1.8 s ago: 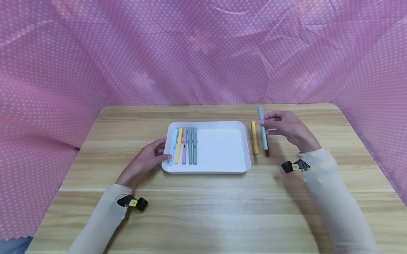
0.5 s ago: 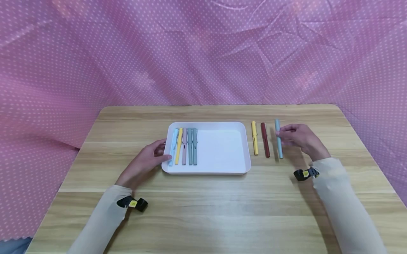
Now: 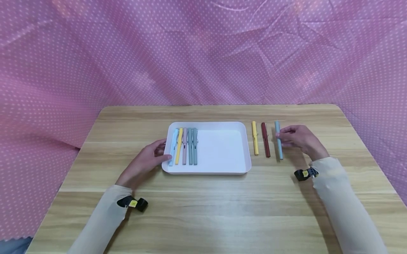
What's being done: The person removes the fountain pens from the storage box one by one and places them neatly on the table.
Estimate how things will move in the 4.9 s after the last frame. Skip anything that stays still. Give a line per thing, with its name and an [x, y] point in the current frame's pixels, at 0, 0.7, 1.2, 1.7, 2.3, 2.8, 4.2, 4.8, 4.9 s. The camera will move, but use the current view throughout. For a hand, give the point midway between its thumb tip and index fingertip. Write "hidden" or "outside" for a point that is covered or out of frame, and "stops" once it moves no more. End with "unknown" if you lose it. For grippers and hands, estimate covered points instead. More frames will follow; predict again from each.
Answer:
grey-green fountain pen: [279, 140] [281, 136] [287, 144] [287, 145] [291, 143] [288, 146] stops
right hand: [275, 134] [273, 136] [273, 138] [275, 138] [279, 137] [285, 135] [258, 125] [238, 128] [233, 128]

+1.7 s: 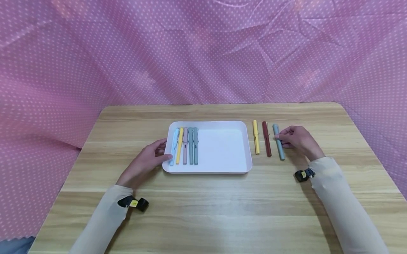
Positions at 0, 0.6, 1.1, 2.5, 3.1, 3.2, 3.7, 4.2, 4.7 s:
right hand: [274, 137] [278, 136] [285, 134] [257, 123] [237, 126] [232, 126] [217, 126] [206, 132] [199, 136]

